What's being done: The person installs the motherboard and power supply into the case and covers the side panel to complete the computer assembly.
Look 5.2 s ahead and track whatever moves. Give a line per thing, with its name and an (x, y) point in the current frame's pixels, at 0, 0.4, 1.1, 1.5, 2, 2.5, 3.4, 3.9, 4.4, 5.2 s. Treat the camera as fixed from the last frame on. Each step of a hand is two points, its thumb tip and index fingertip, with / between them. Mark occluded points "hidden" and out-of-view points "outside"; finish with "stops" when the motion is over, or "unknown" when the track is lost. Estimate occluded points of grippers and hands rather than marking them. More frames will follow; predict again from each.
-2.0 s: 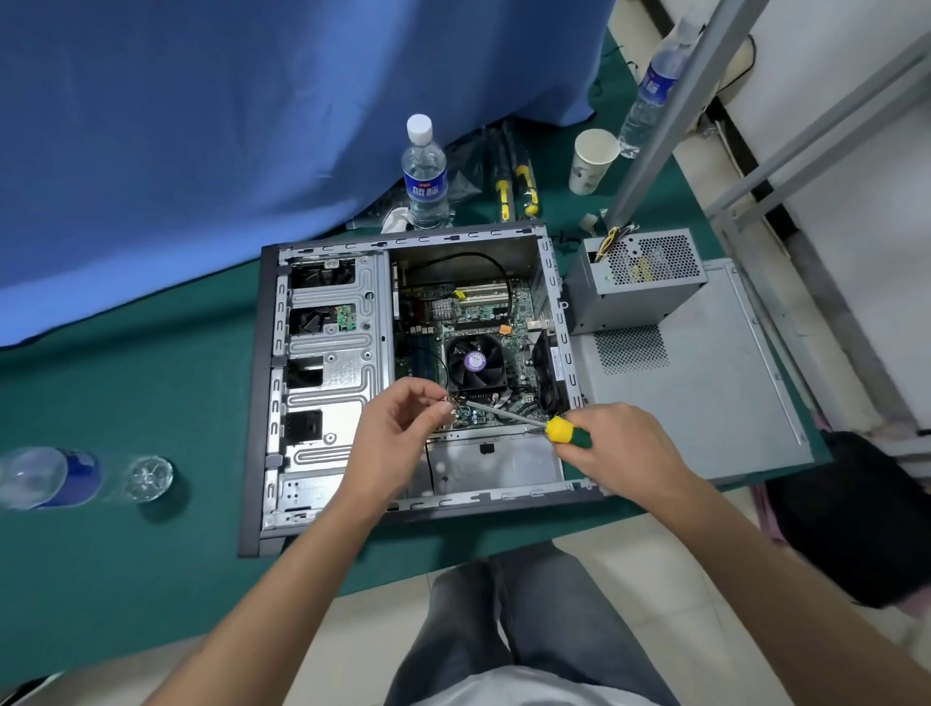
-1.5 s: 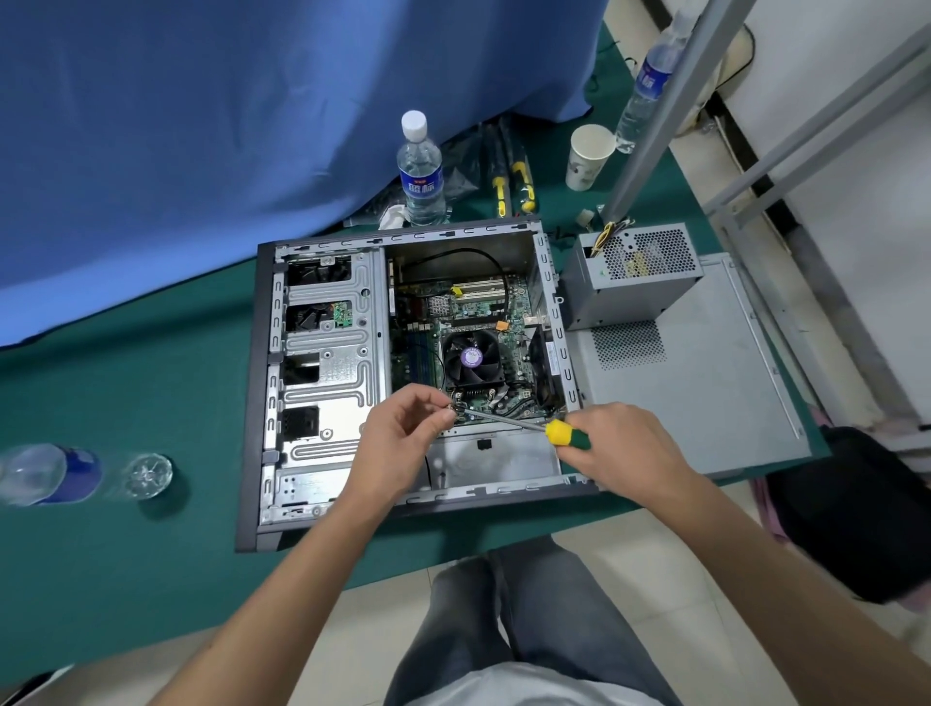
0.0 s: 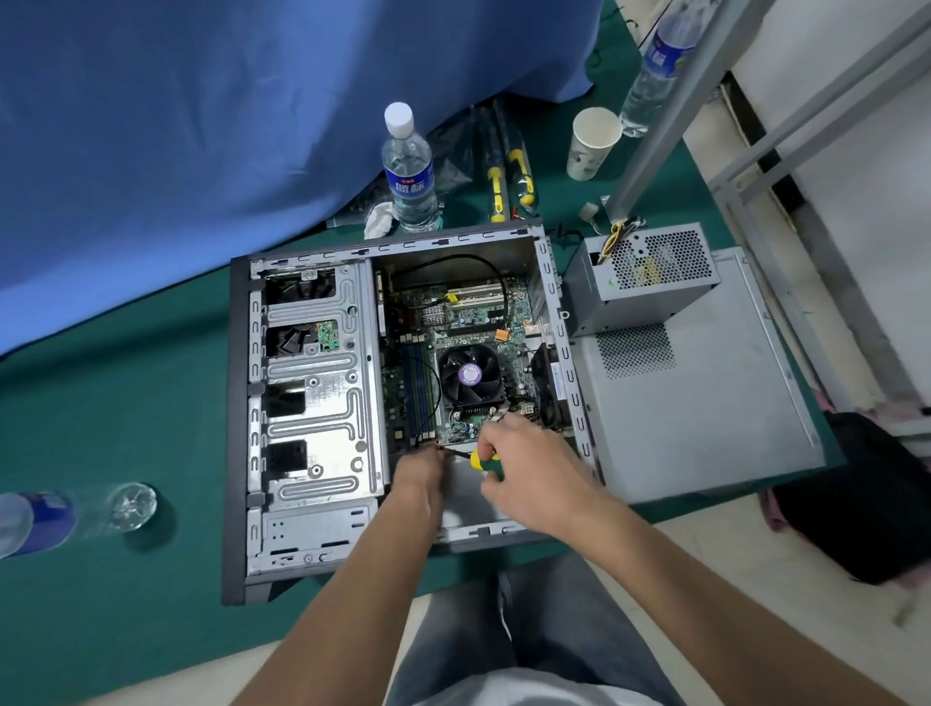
green and yellow screwdriver: (479, 460) (471, 450) (455, 441) (452, 448) (453, 446) (453, 427) (439, 424) (432, 422) (420, 434) (425, 434)
left hand: (438, 453)/(449, 459) (442, 454)/(443, 446) (448, 464)/(450, 449) (448, 463)/(446, 454) (448, 466)/(453, 452) (447, 474)/(456, 460) (448, 461)/(456, 452) (340, 434)/(336, 401) (345, 441)/(335, 396) (346, 441)/(335, 396)
right hand: (484, 470)/(483, 460) (476, 459)/(474, 448) (457, 443)/(449, 428) (453, 452)/(439, 434) (455, 456)/(441, 434) (479, 427)/(450, 409) (452, 421)/(441, 406) (433, 412)/(426, 402) (418, 410)/(421, 405) (444, 420)/(421, 415)

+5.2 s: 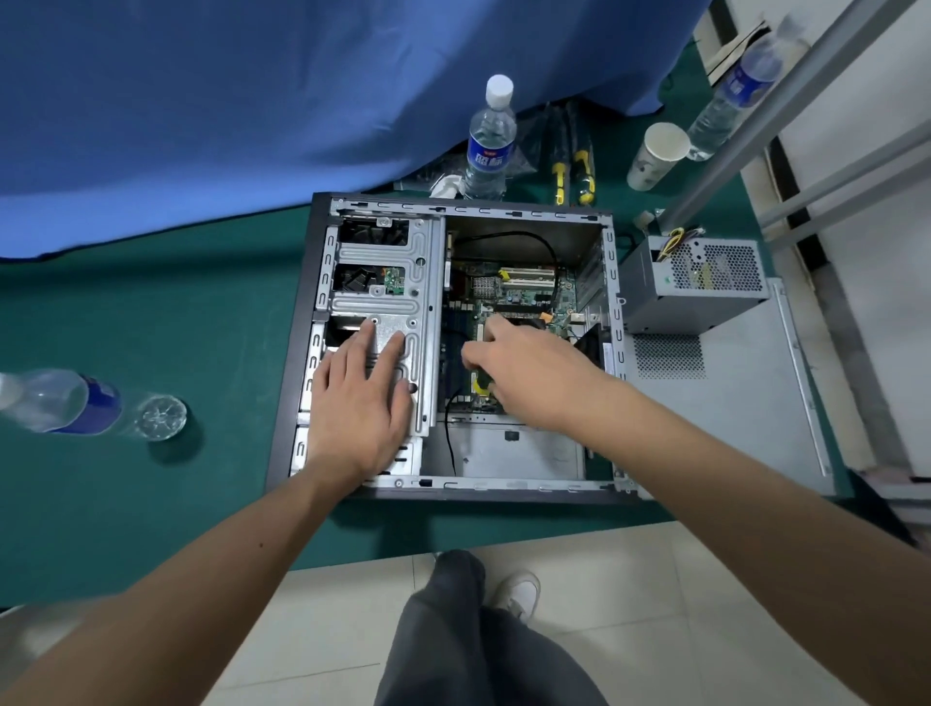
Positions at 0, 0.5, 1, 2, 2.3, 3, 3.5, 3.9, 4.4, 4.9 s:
right hand: (501, 373)/(479, 365) (483, 357)/(477, 355) (466, 359)/(484, 357) (462, 361)/(484, 351) (477, 365)/(489, 368) (479, 370)/(487, 342) (490, 369)/(475, 339) (480, 367)/(489, 347) (483, 376)/(474, 350) (482, 364)/(509, 358)

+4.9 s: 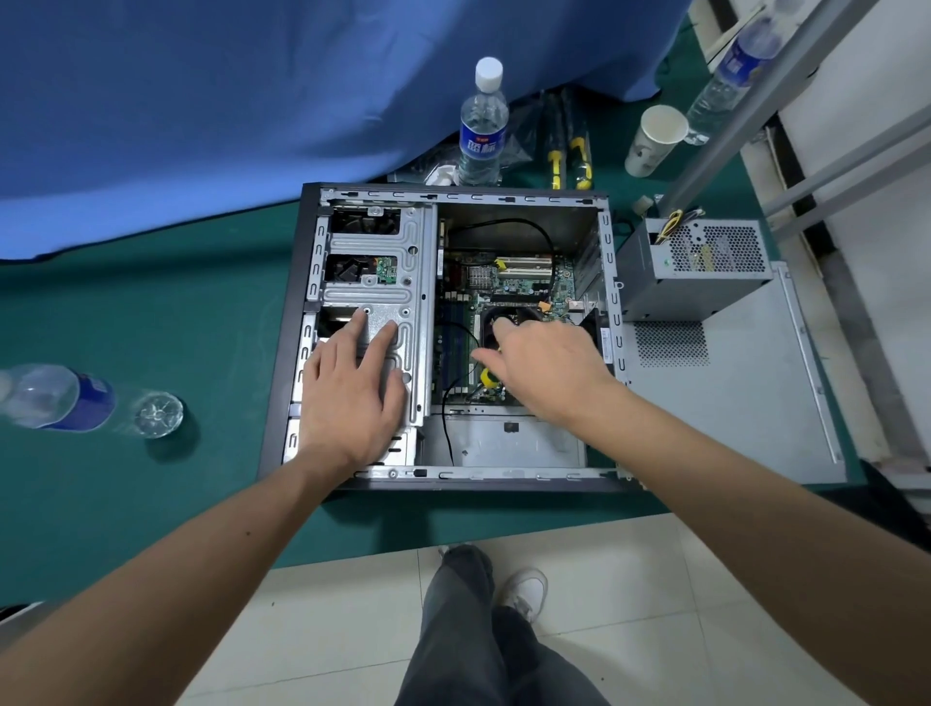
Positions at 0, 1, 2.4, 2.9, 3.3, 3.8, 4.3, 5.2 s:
green and yellow screwdriver: (489, 377) (583, 372) (639, 387) (668, 276) (564, 286) (569, 274) (576, 324) (578, 295)
small metal screw: hidden hidden hidden hidden (516, 305) (530, 294) (482, 270) (484, 304)
left hand: (393, 369)/(386, 328) (397, 371)/(389, 331) (446, 329)/(433, 274) (453, 327)/(438, 279) (506, 313)/(513, 294) (520, 292)/(525, 286) (482, 279)/(478, 264) (482, 298)/(484, 295)
right hand: (475, 352)/(503, 345) (625, 411)/(621, 406) (618, 391)/(617, 398) (619, 291)/(622, 294) (524, 302)/(525, 312) (539, 296)/(542, 308) (573, 322)/(582, 324) (610, 305)/(586, 291)

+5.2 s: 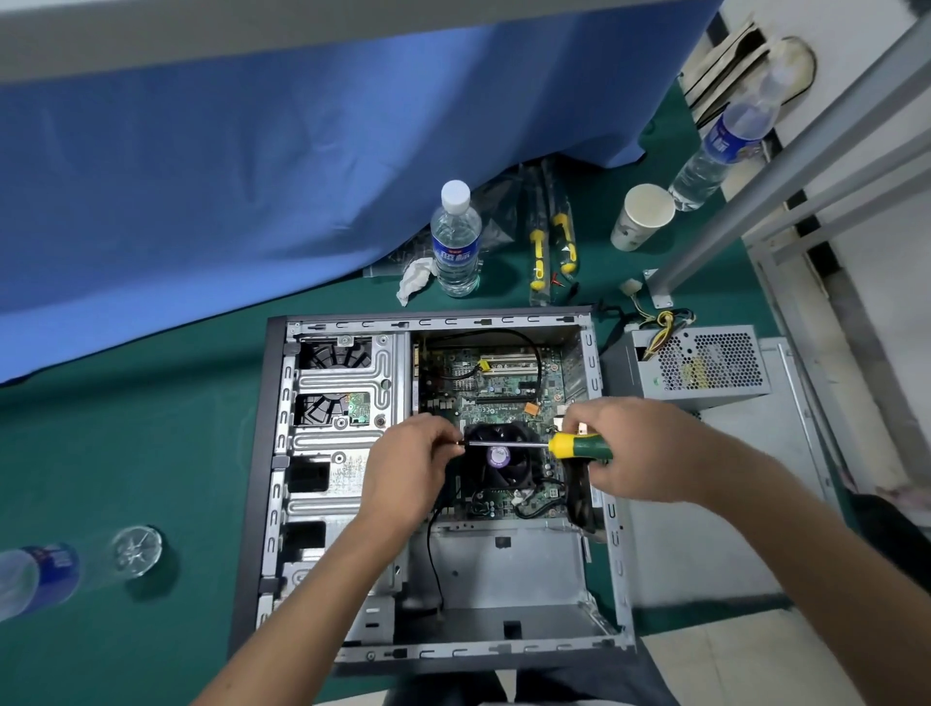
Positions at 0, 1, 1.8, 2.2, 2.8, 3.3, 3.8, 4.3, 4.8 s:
green and yellow screwdriver: (560, 445) (516, 370) (483, 350) (481, 357) (478, 352) (499, 361) (519, 373) (532, 367) (534, 374)
small metal screw: (463, 444) (467, 402) hidden hidden hidden hidden hidden (468, 394) (463, 399)
left hand: (459, 438)/(462, 433) (463, 407)/(470, 397) (450, 407)/(449, 402) (453, 403)/(449, 401) (454, 401)/(446, 401) (456, 406)/(449, 400) (449, 398)/(454, 395) (466, 395)/(466, 395) (460, 408)/(457, 399)
right hand: (594, 459)/(567, 439) (512, 341)/(533, 344) (461, 351)/(476, 342) (466, 338)/(484, 332) (456, 357)/(473, 345) (493, 348)/(512, 341) (517, 359)/(536, 354) (536, 350)/(555, 349) (540, 354)/(560, 353)

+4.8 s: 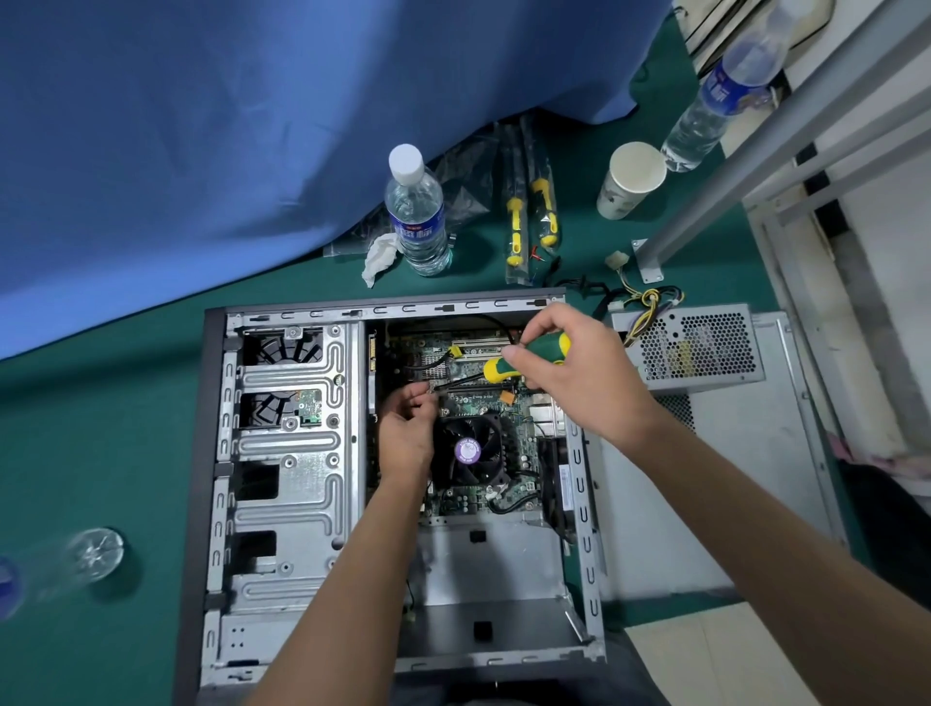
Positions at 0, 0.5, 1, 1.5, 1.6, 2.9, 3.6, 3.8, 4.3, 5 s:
green and yellow screwdriver: (496, 370) (491, 375) (478, 379) (467, 384) (467, 383) (480, 375) (478, 373) (471, 369) (452, 356) (438, 358)
right hand: (503, 347)/(525, 346) (499, 352)/(521, 351) (481, 378)/(501, 365) (470, 393)/(481, 374) (470, 390)/(480, 372) (491, 369)/(509, 358) (486, 360)/(500, 351) (485, 356)/(486, 343) (453, 349)/(455, 337) (430, 358)/(429, 344)

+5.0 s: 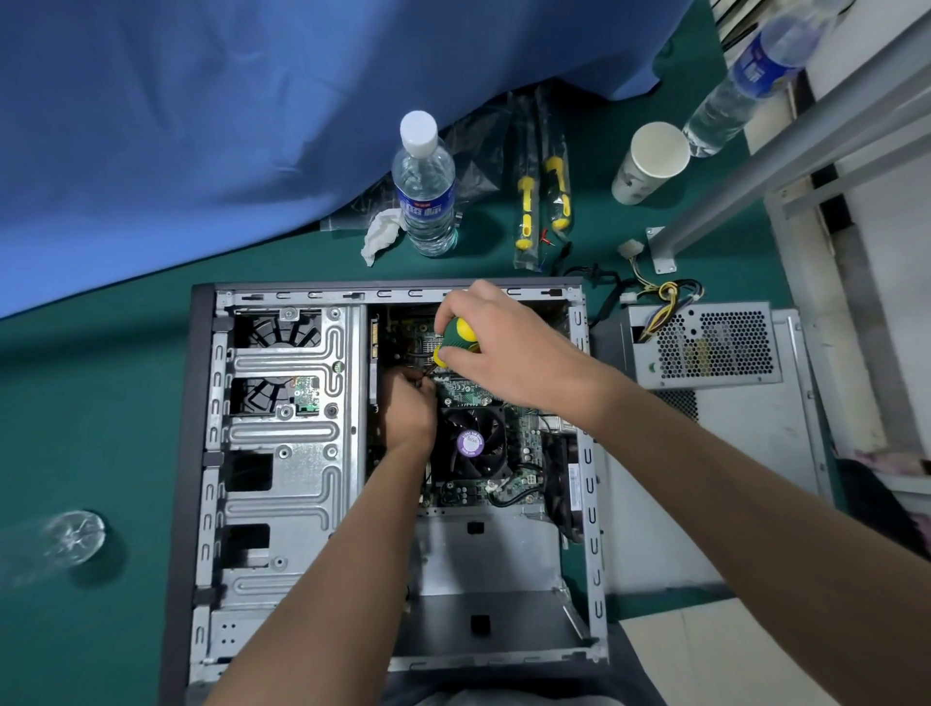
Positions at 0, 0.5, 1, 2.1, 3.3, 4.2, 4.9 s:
green and yellow screwdriver: (447, 349) (429, 336) (423, 355) (416, 375) hidden (428, 384) (432, 370)
left hand: (423, 379)/(417, 382) (426, 381)/(400, 375) (423, 428)/(439, 400) (349, 408)/(335, 349) stops
right hand: (438, 349)/(437, 334) (414, 350)/(417, 312) (421, 345)/(420, 324) (387, 337)/(419, 316) (398, 355)/(452, 375) (417, 353)/(452, 345) (451, 369)/(420, 343)

